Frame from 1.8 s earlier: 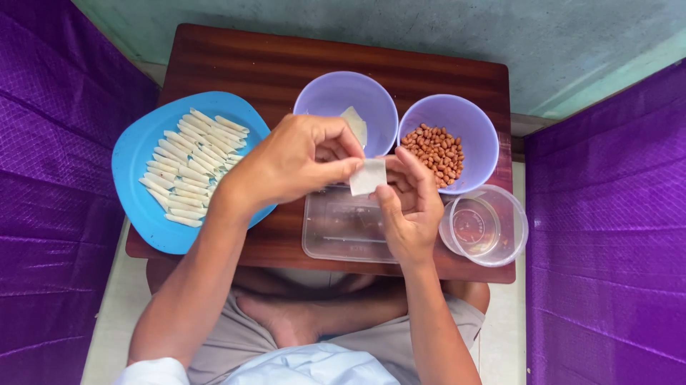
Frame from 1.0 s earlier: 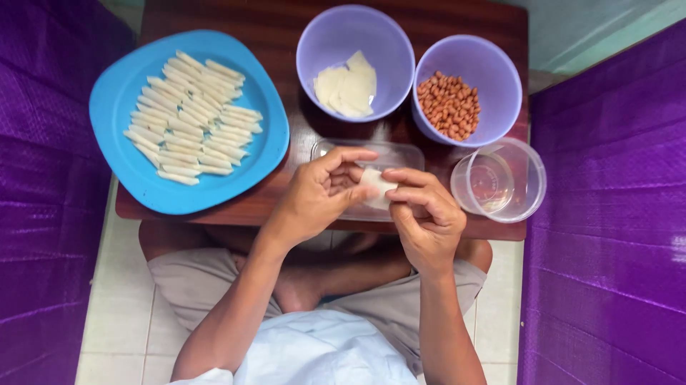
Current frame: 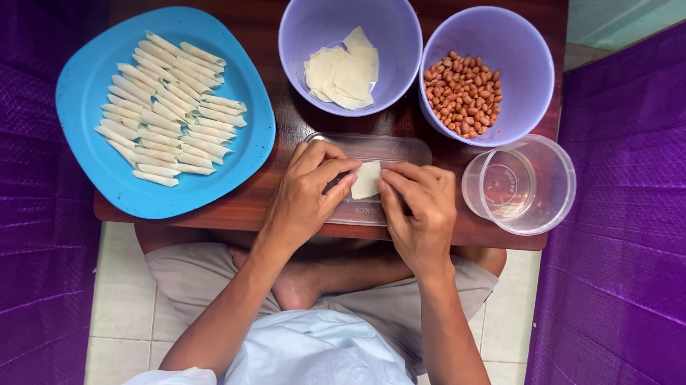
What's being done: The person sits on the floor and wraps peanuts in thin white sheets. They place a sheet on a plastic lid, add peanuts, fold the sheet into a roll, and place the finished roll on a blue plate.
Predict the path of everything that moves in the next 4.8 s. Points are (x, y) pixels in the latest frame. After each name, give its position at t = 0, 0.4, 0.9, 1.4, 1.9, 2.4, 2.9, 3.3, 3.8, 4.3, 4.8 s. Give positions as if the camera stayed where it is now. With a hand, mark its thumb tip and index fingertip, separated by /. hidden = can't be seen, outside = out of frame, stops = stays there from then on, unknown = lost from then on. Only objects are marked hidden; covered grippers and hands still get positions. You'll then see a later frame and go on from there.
reddish-brown peanut: hidden hidden hidden hidden hidden hidden hidden hidden hidden (405, 180) (367, 196)
left hand: (354, 176)/(359, 167) (355, 179)/(355, 173) (357, 182)/(351, 180) (409, 162)/(422, 156) (427, 82)/(424, 91) (427, 81)/(428, 88) (428, 85)/(431, 90) (431, 85)/(431, 91) (432, 89)/(428, 92) (447, 88)/(463, 82) (362, 190)/(365, 186)
right hand: (383, 180)/(381, 174) (383, 183)/(381, 178) (382, 185)/(379, 183) (495, 149)/(480, 137) (451, 98)/(449, 83) (540, 78)/(523, 70) (512, 83)/(499, 83) (503, 83)/(500, 83) (509, 83)/(505, 87) (414, 197)/(402, 179) (375, 193)/(371, 189)

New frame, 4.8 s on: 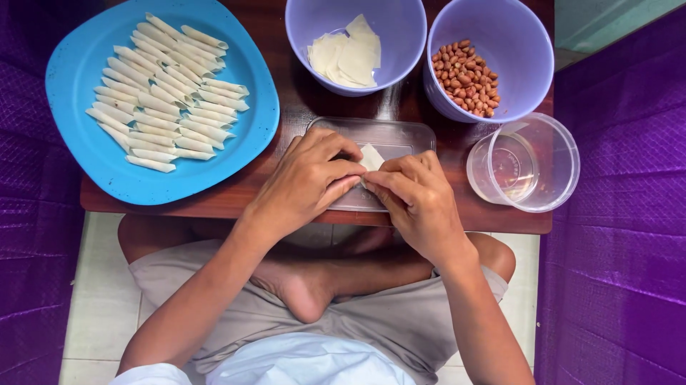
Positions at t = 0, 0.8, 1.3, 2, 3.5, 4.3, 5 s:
thin white wrapper sheet: (370, 161) (365, 158) (363, 161) (365, 163) (357, 154) stops

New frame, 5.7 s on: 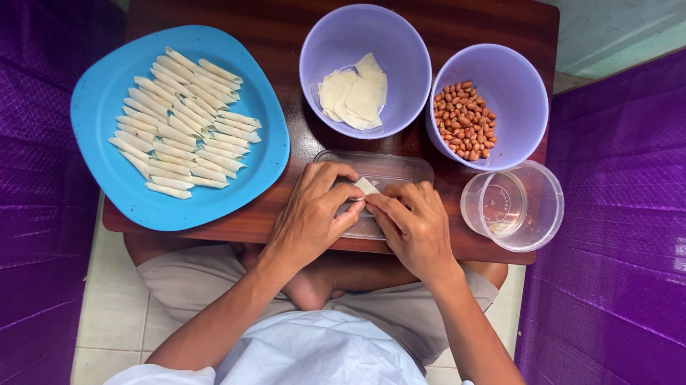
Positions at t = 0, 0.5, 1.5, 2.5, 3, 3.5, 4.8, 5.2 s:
thin white wrapper sheet: (366, 188) (364, 187) (366, 187) (380, 203) (377, 203) (381, 206) (371, 213) (312, 224)
left hand: (361, 202)/(359, 197) (360, 204)/(360, 196) (360, 197)/(359, 192) (377, 212)/(381, 200) (381, 211)/(383, 202) (385, 212)/(386, 204) (378, 228)/(366, 204) (324, 235)/(327, 220)
right hand: (374, 203)/(370, 199) (373, 201)/(372, 199) (370, 199)/(369, 195) (387, 201)/(374, 208) (407, 200)/(390, 200) (390, 204)/(394, 197) (379, 228)/(366, 219) (315, 231)/(311, 231)

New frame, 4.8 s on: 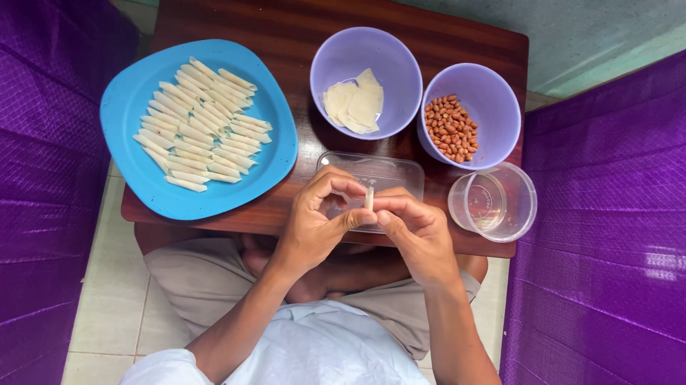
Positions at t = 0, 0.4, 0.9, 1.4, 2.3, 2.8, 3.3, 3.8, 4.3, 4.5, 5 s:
thin white wrapper sheet: (370, 200) (318, 208) (250, 192) (236, 183) (228, 104) (238, 120) (249, 138) (290, 188) (290, 173) (295, 173) (292, 180)
left hand: (377, 211)/(365, 192) (329, 217)/(331, 205) (244, 186)/(249, 182) (250, 185)/(251, 176) (224, 105)/(234, 98) (222, 91)/(236, 83) (261, 152)/(252, 128) (277, 193)/(276, 171) (292, 185)/(294, 174) (289, 182)/(292, 178) (291, 187)/(293, 175)
right hand: (377, 213)/(365, 206) (320, 216)/(316, 217) (257, 201)/(257, 192) (260, 191)/(259, 169) (283, 116)/(257, 77) (280, 117)/(255, 75) (259, 144)/(275, 96) (305, 188)/(308, 168) (297, 194)/(299, 183) (299, 189)/(299, 180) (325, 179)/(313, 174)

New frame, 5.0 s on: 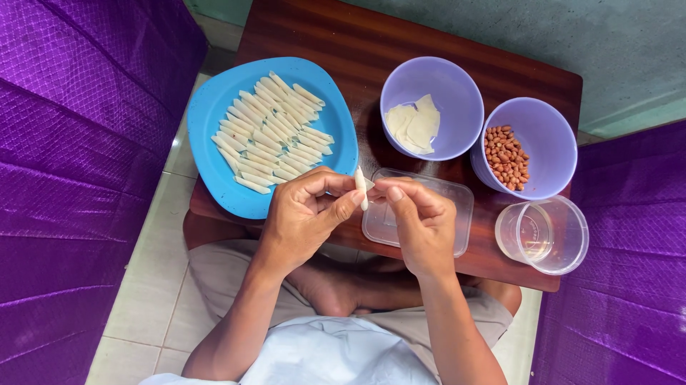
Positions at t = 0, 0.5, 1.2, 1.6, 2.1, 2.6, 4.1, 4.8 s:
thin white wrapper sheet: (361, 188) (369, 195) (389, 204) (326, 163) hidden hidden hidden hidden
left hand: (364, 195)/(364, 184) (372, 203)/(372, 194) (393, 214)/(388, 203) (323, 168)/(316, 162) (295, 121)/(294, 119) (298, 121)/(293, 120) (362, 130)/(356, 126) (402, 131)/(405, 116)
right hand: (391, 191)/(378, 185) (379, 196)/(378, 189) (400, 218)/(391, 211) (336, 174)/(334, 170) (325, 130)/(334, 140) (323, 127)/(331, 137) (460, 152)/(452, 143) (471, 169)/(480, 149)

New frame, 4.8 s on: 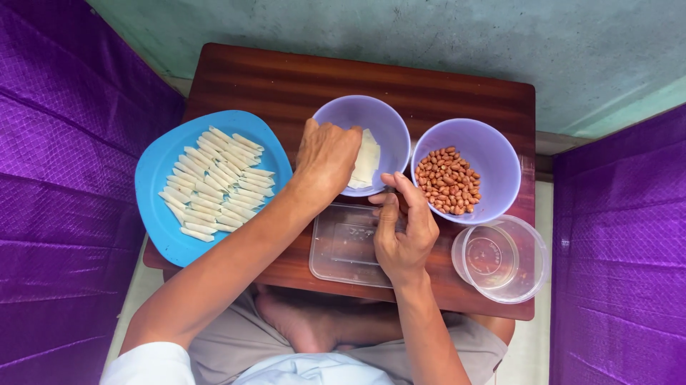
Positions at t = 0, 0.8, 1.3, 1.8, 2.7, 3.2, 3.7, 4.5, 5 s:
thin white wrapper sheet: hidden hidden hidden (367, 218) (368, 239) (374, 238) (367, 249) (369, 244) (368, 237)
left hand: (348, 160)/(350, 146) (353, 169)/(358, 155) (360, 152)/(354, 154) (355, 213)/(360, 207) (364, 240)/(364, 213) (369, 245)/(370, 214) (371, 237)/(373, 226) (361, 233)/(362, 231) (362, 238)/(363, 212)
right hand: (395, 196)/(398, 176) (397, 197)/(395, 179) (399, 195)/(395, 178) (384, 213)/(409, 180) (383, 239)/(398, 215) (380, 239)/(399, 212) (378, 239)/(392, 215) stops

